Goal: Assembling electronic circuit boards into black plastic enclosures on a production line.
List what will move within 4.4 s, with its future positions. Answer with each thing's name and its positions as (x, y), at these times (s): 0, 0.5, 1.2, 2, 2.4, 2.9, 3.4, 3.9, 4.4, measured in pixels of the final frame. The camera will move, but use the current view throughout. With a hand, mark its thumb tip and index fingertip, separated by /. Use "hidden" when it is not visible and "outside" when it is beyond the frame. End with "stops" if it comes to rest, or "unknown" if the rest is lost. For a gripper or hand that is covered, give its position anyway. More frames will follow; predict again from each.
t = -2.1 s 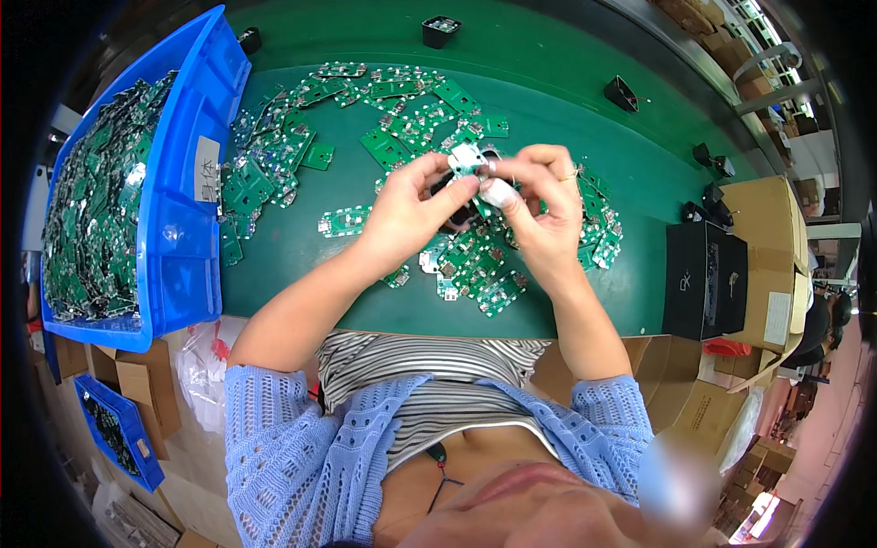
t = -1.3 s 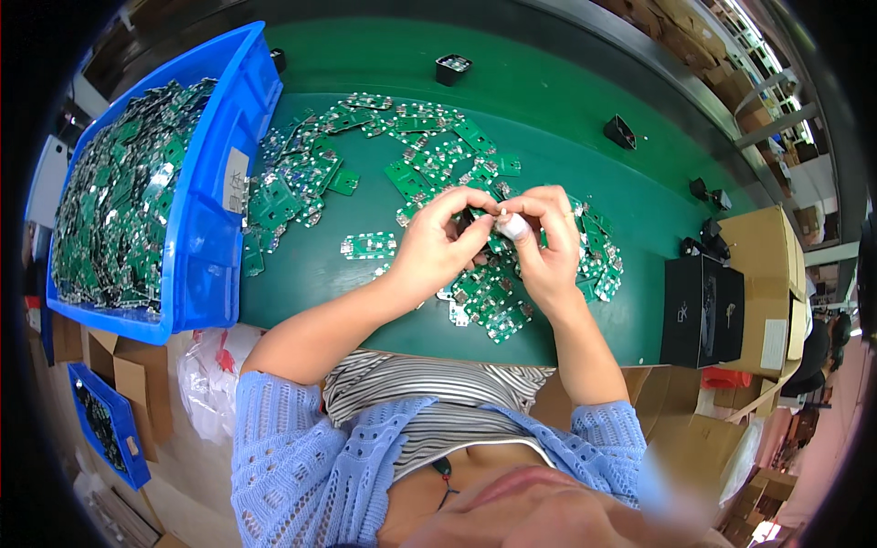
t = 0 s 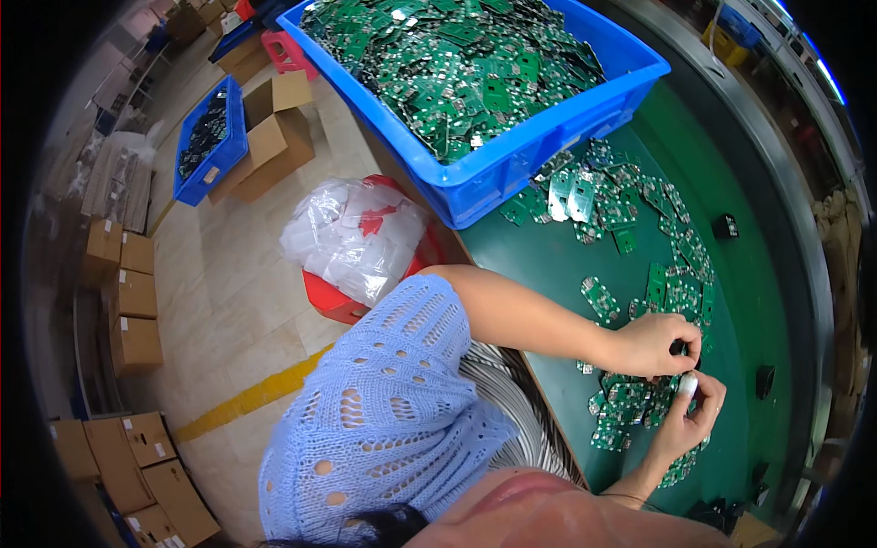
left hand: (689, 370)/(686, 362) (680, 363)/(683, 359) (672, 364)/(696, 348) (672, 362)/(694, 345) (675, 357)/(705, 343) (677, 361)/(699, 343) (673, 360)/(682, 347) (682, 361)/(704, 355) (679, 367)/(684, 363)
right hand: (690, 382)/(694, 374) (681, 378)/(690, 372) (669, 386)/(686, 381) (686, 383)/(698, 382) (676, 380)/(688, 380) (674, 380)/(688, 377) (670, 380)/(683, 374) (686, 381)/(692, 379) (684, 378)/(689, 370)

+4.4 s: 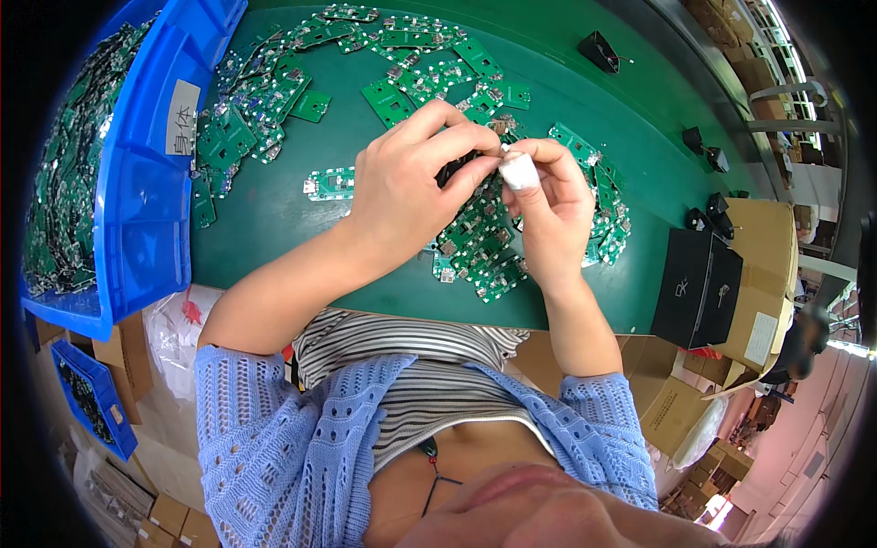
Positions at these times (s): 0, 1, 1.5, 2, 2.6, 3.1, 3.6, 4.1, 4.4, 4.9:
black plastic enclosure: (459, 164) (449, 155) (455, 149) (455, 162) (456, 164) (508, 131) (495, 161) (491, 151) stops
green circuit board: (499, 144) (489, 170) (491, 136) (495, 143) (498, 147) (497, 138) (470, 184) (495, 173) (526, 153) (504, 148)
left hand: (492, 159)/(492, 150) (493, 157)/(491, 147) (478, 140)/(497, 98) (477, 148)/(504, 104) (480, 160)/(502, 120) (483, 146)/(496, 100) (478, 169)/(493, 145) (489, 160)/(488, 133) (486, 148)/(488, 118) (489, 160)/(480, 121)
right hand: (512, 164)/(512, 148) (506, 167)/(515, 153) (502, 170)/(511, 157) (507, 176)/(512, 161) (508, 185)/(503, 169) (507, 159)/(534, 117) (501, 213)/(499, 185) (506, 188)/(510, 172) (529, 175)/(535, 159) (499, 176)/(514, 146)

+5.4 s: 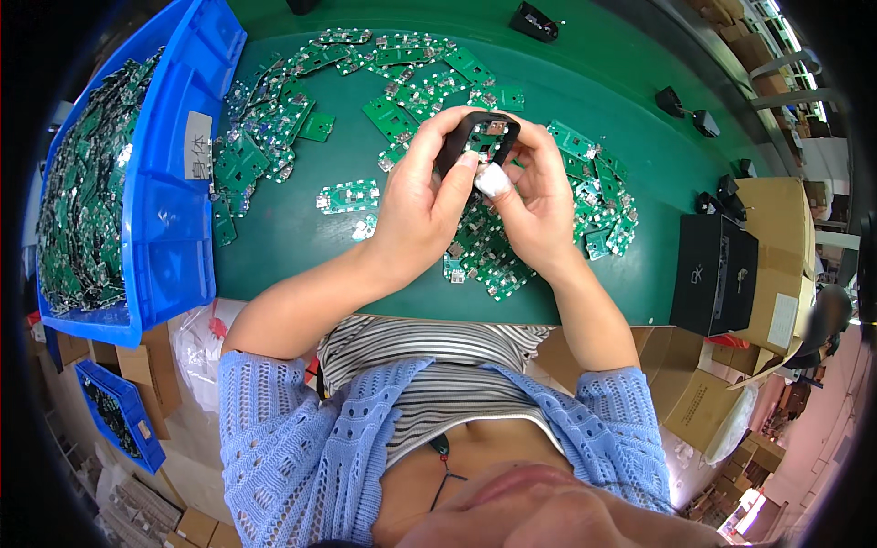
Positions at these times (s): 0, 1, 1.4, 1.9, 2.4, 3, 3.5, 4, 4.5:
black plastic enclosure: (478, 148) (515, 128) outside outside stops
green circuit board: (484, 145) (511, 119) outside outside stops
black plastic enclosure: (533, 23) (533, 23) (533, 23) outside (535, 100) (501, 139) (481, 132) (467, 129) (472, 154)
green circuit board: hidden hidden hidden hidden (562, 150) (558, 139) (528, 152) (544, 137) (500, 123)
left hand: (474, 153)/(477, 111) (495, 122)/(484, 92) outside outside (510, 95)/(511, 99) (481, 114)/(492, 115) (479, 119)/(485, 123) (468, 109)/(466, 119) (476, 123)/(472, 121)
right hand: (483, 173)/(497, 118) (502, 143)/(517, 86) (544, 33)/(560, 13) (549, 20)/(550, 3) (588, 161)/(585, 144) (567, 147)/(564, 125) (540, 151)/(531, 118) (577, 159)/(591, 127) (531, 151)/(550, 125)

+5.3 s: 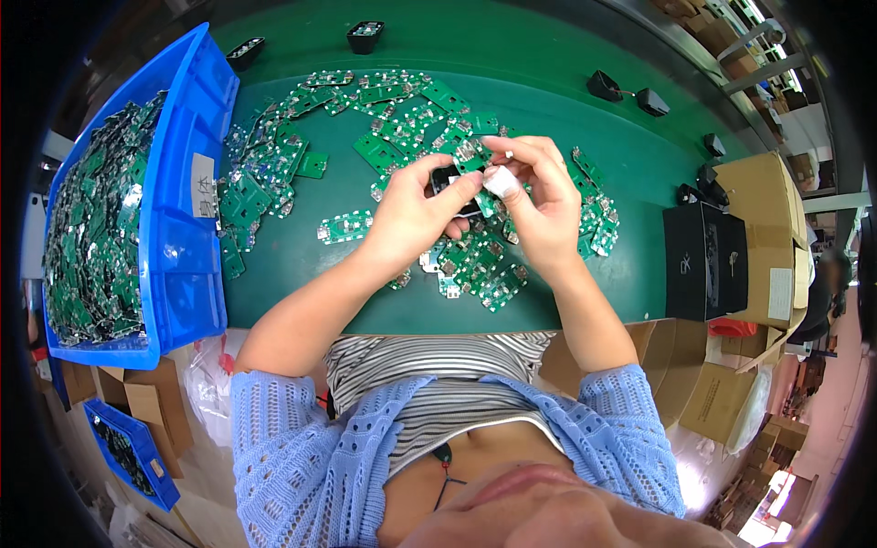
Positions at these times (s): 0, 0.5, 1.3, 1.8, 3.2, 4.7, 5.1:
black plastic enclosure: (455, 190) (441, 174) (449, 171) (446, 172) (455, 167) (474, 168) (469, 165)
green circuit board: (476, 173) (468, 153) (474, 168) (473, 157) (495, 150) (484, 158) (472, 161)
left hand: (482, 178)/(471, 177) (464, 166)/(469, 148) (466, 162)/(464, 145) (459, 171)/(466, 129) (457, 159)/(464, 124) (479, 180)/(468, 155) (463, 172)/(451, 137)
right hand: (492, 176)/(489, 152) (494, 175)/(496, 157) (500, 174)/(502, 158) (497, 185)/(493, 169) (497, 169)/(520, 131) (501, 190)/(492, 169) (474, 193)/(482, 141)

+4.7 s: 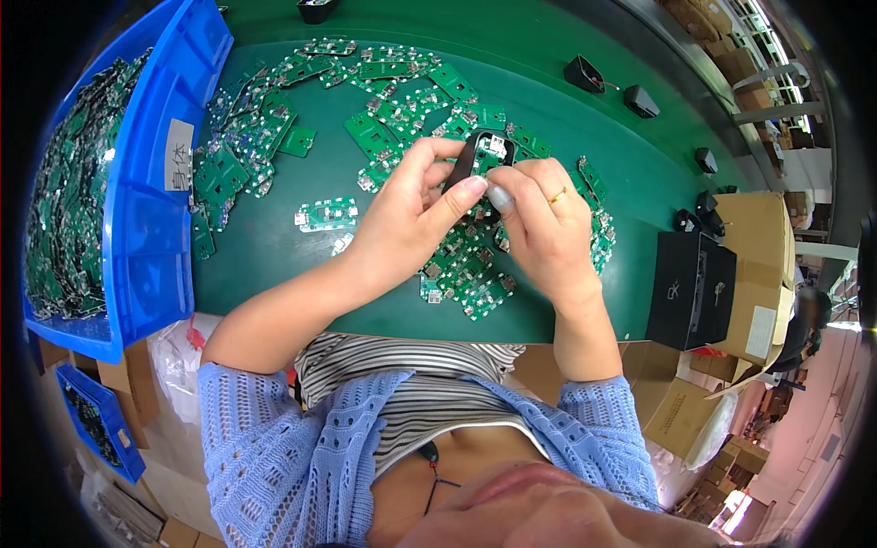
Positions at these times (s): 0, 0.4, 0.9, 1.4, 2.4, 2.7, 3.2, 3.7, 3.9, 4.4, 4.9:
black plastic enclosure: (478, 167) (474, 164) (469, 164) (507, 40) (458, 16) stops
green circuit board: (491, 159) (478, 160) (479, 164) (506, 42) (463, 10) stops
black plastic enclosure: (584, 74) (584, 74) (584, 74) (584, 74) (590, 144) (583, 210) (554, 200) (516, 134) (507, 134) (480, 148) (450, 165)
green circuit board: hidden hidden hidden hidden (581, 179) (595, 163) (604, 174) (586, 156) (611, 200) hidden hidden
green circuit board: hidden hidden hidden hidden hidden hidden hidden hidden hidden (469, 330) (448, 291)
left hand: (483, 182)/(473, 152) (467, 172)/(458, 130) (468, 174)/(467, 131) (502, 27)/(488, 34) (532, 124)/(528, 118) (520, 167)/(518, 158) (511, 164)/(509, 156) (460, 127)/(455, 113) (452, 118)/(444, 105) (474, 90)/(474, 77) (424, 119)/(433, 106)
right hand: (503, 195)/(499, 173) (474, 195)/(491, 139) (479, 196)/(493, 144) (568, 70)/(598, 41) (599, 195)/(602, 176) (620, 185)/(619, 171) (623, 206)/(640, 188) (609, 178)/(621, 165) (636, 214)/(646, 195) (517, 351)/(512, 346) (468, 298)/(458, 284)

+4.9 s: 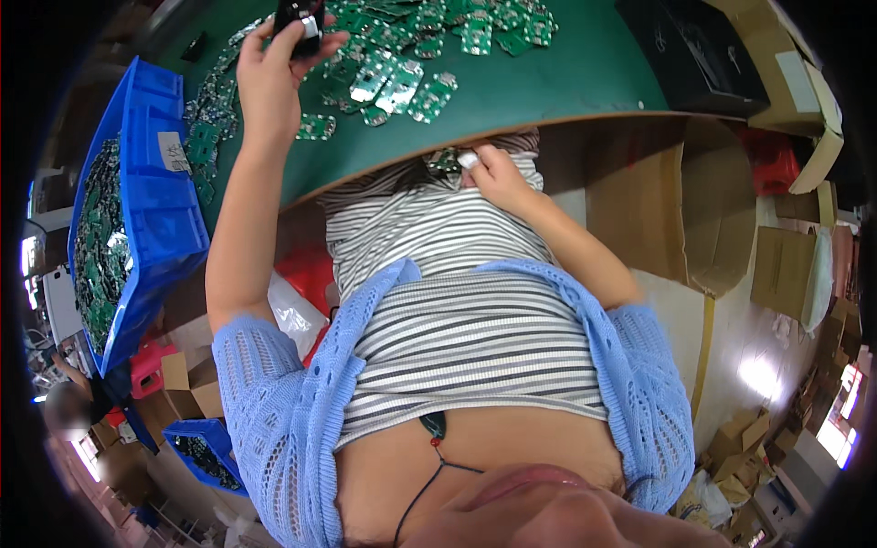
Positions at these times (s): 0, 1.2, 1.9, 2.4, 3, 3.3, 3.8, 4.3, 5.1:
black plastic enclosure: (299, 23) (344, 25) (366, 14) (324, 22) (328, 32) (327, 38) (310, 38) (330, 37) (310, 41)
green circuit board: (444, 163) outside (363, 11) (339, 11) (339, 22) (333, 22) (321, 9) stops
left hand: (297, 22)/(306, 13) (341, 23)/(346, 21) (372, 9)/(370, 12) (333, 15)/(336, 1) (340, 19)/(337, 22) (346, 32)/(334, 14) (331, 23)/(323, 15) (330, 24)/(333, 16) (335, 30)/(314, 6)
right hand: (470, 165)/(453, 155) outside (395, 12)/outside (366, 2)/outside (358, 21)/(349, 7) (362, 8)/outside (360, 21)/(347, 10) (353, 16)/(342, 5) (359, 18)/(338, 5)

